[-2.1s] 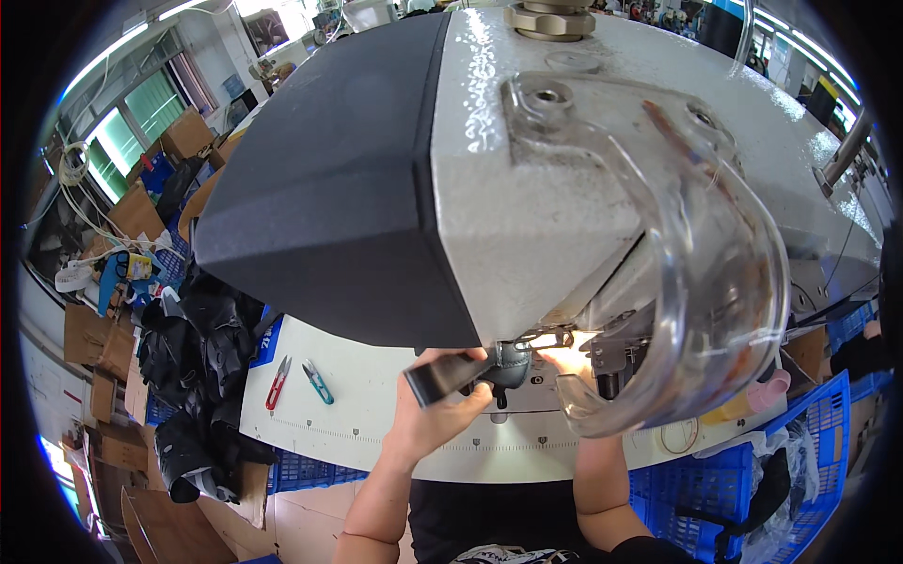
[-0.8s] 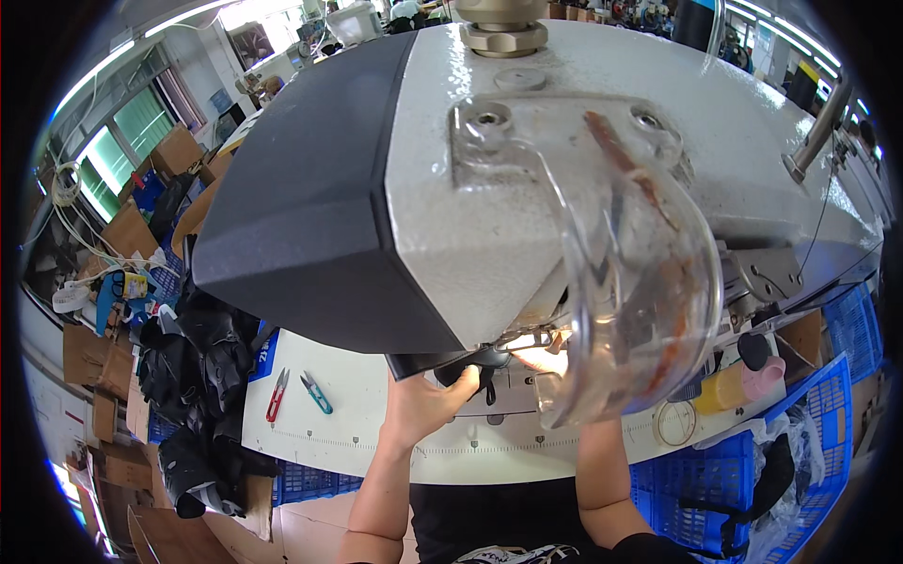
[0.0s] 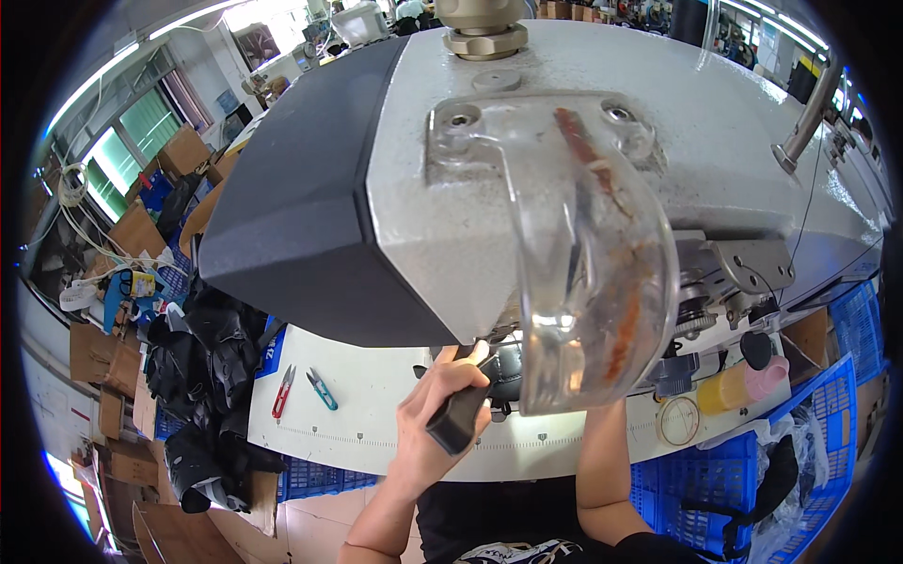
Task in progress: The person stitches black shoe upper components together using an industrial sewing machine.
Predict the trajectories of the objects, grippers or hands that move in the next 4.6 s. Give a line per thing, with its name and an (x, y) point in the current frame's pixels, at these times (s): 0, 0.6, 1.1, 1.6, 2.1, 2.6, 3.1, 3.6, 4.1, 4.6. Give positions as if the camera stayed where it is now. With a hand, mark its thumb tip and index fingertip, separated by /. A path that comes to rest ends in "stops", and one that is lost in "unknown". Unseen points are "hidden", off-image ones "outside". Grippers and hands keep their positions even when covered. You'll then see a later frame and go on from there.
black shoe upper: (497, 372) (497, 370) (490, 366) (492, 365) (487, 361) (475, 359) (467, 346) (388, 347) (417, 477) (497, 417)
left hand: (482, 403)/(472, 375) (478, 405)/(474, 377) (474, 389)/(469, 358) (474, 384)/(467, 353) (472, 371)/(472, 358) (463, 363)/(457, 360) (465, 358)/(450, 325) (320, 354)/(291, 320) (324, 389)/(338, 331) (477, 325)/(484, 316)
right hand: (554, 325)/(548, 312) (517, 376)/(508, 333) (514, 360)/(508, 319) (550, 337)/(528, 314) (546, 353)/(544, 329) (548, 327)/(559, 298) (545, 363)/(547, 357) (477, 397)/(461, 384) (434, 479)/(447, 456) (531, 376)/(530, 365)

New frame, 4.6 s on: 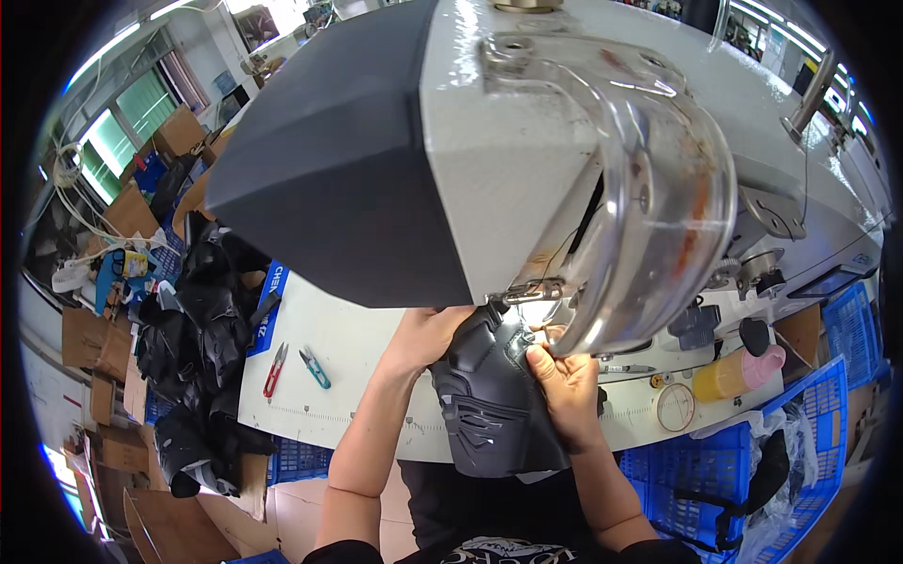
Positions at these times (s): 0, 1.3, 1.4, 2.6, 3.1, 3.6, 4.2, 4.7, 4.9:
black shoe upper: (494, 395) (482, 386) (480, 386) (482, 380) (513, 461) (518, 472) (534, 437) stops
teal thread snips: (315, 368) (315, 368) (315, 368) (320, 388) (401, 397) (411, 428) (412, 469) (456, 371) (462, 369)
left hand: (475, 300)/(483, 292) (442, 279)/(445, 270) (440, 276)/(444, 268) (316, 392)/(315, 380) (429, 399)/(444, 381) (416, 432)/(420, 403) (406, 481)/(415, 461) (452, 380)/(471, 367) (466, 379)/(474, 367)
right hand: (530, 353)/(529, 342) (517, 343)/(525, 345) (517, 342)/(525, 346) (515, 337)/(509, 348) (539, 439)/(545, 445) (518, 481)/(530, 464) (493, 506)/(523, 498) (505, 518)/(519, 510) (502, 515)/(526, 508)

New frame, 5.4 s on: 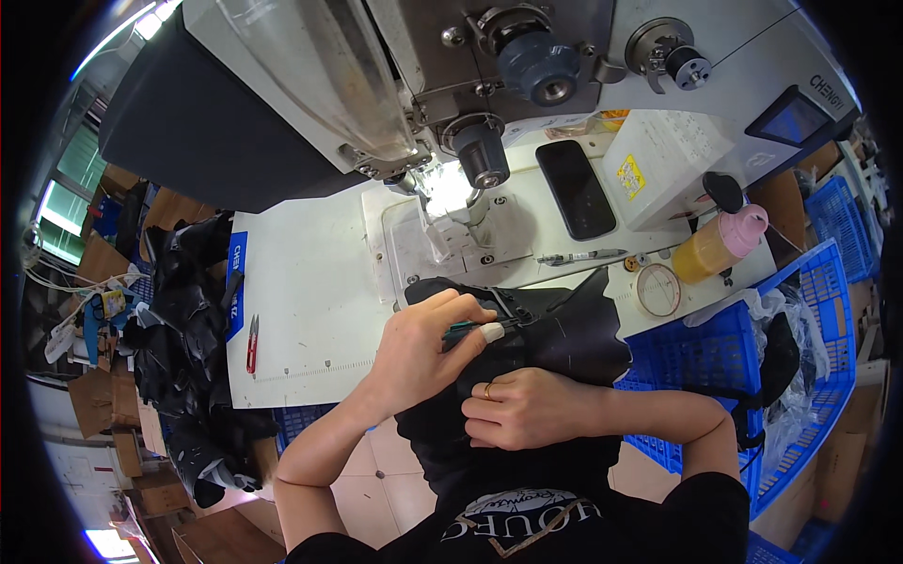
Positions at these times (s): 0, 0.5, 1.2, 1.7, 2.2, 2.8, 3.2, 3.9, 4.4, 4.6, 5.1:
black shoe upper: (533, 345) (485, 344) hidden hidden hidden hidden hidden hidden hidden hidden hidden
teal thread snips: (467, 330) (339, 286) (297, 299) stops
black shoe upper: hidden hidden hidden hidden hidden hidden hidden hidden hidden (112, 359) (360, 380)
left hand: (482, 334)/(480, 320) (347, 284)/(350, 267) (225, 357)/(199, 349) (203, 334)/(194, 328) (148, 355)/(145, 347) (132, 358)/(123, 357) (145, 309)/(134, 302) unknown
right hand: (481, 433)/(497, 422) (470, 450)/(490, 424) (344, 245)/(338, 222) (793, 336)/(818, 347) unknown

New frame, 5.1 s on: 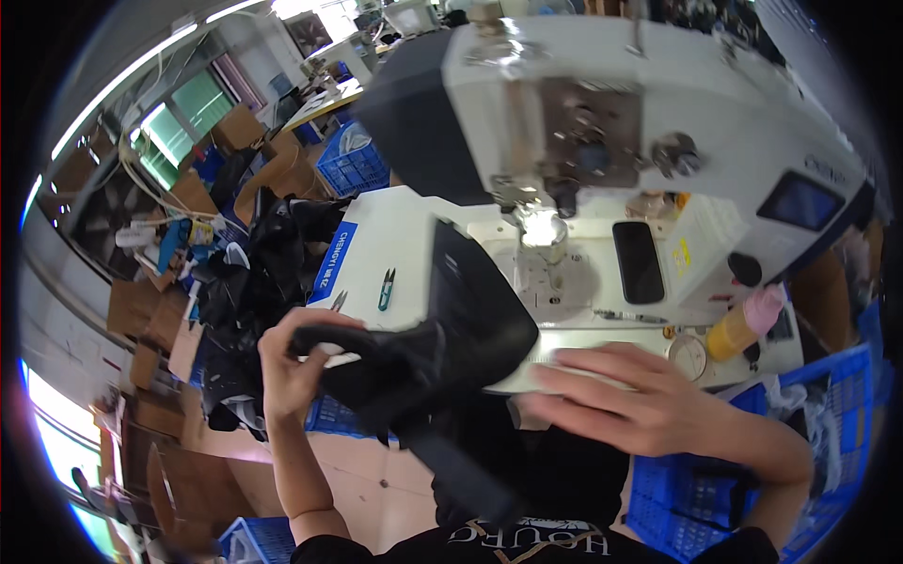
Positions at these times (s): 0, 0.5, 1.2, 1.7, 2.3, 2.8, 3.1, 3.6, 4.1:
black shoe upper: (437, 345) (439, 343) (517, 326) (498, 332) (496, 336) (507, 320) (510, 324) (515, 331) (518, 289)
left hand: (331, 346)/(343, 321) (376, 279)/(435, 274) (504, 260)/(509, 255) (474, 265)/(495, 260) (476, 244)/(489, 234) (480, 230)/(492, 223) (477, 232)/(487, 227) (458, 256)/(462, 253) (543, 348)/(569, 310)
right hand: (576, 415)/(544, 396) (478, 392)/(492, 358) (537, 304)/(541, 297) (528, 314)/(529, 298) (536, 311)/(537, 293) (532, 297)/(536, 296) (540, 294)/(543, 294) (560, 307)/(560, 302) (573, 261)/(571, 255)

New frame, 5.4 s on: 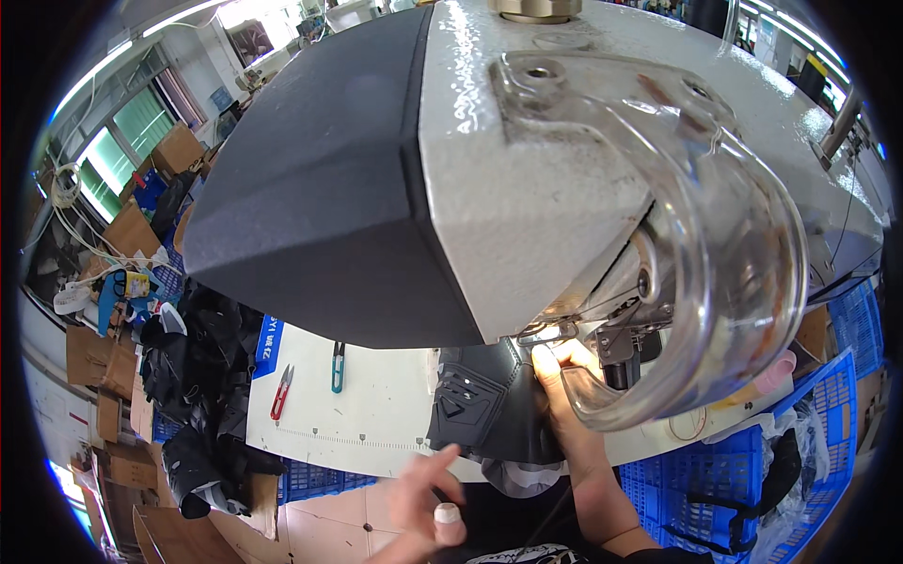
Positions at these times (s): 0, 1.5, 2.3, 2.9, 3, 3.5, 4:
black shoe upper: (491, 405) (473, 402) (468, 403) (512, 398) (510, 396) (499, 399) (485, 401)
left hand: (465, 500)/(442, 449) (444, 381)/(435, 335) (439, 374)/(443, 348) (509, 424)/(495, 408) (509, 418)/(494, 402) (479, 392)/(470, 376) (460, 366)/(457, 350)
right hand: (530, 368)/(544, 370) (518, 382)/(535, 362) (504, 381)/(524, 359) (569, 376)/(573, 380) (564, 366)/(569, 371) (536, 370)/(541, 356) (525, 362)/(542, 348)

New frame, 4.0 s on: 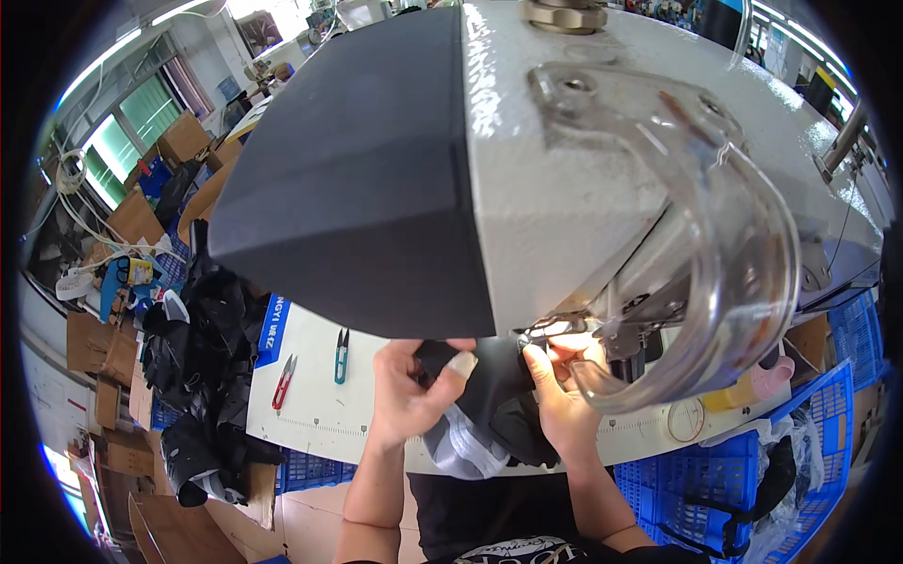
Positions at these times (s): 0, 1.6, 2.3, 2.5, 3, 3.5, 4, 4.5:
black shoe upper: (488, 395) (449, 386) (451, 384) (447, 384) (484, 398) (509, 405) (511, 405) (517, 410)
left hand: (465, 359)/(463, 343) (443, 310)/(451, 304) (446, 307)/(452, 300) (445, 309)/(451, 301) (450, 349)/(434, 334) (505, 353)/(478, 353) (500, 349)/(480, 351) (507, 338)/(495, 339)
right hand: (529, 357)/(546, 344) (518, 373)/(514, 360) (518, 376)/(521, 368) (508, 380)/(523, 379) (533, 386)/(535, 378) (538, 381)/(552, 359) (544, 384)/(550, 364) (549, 377)/(545, 362)

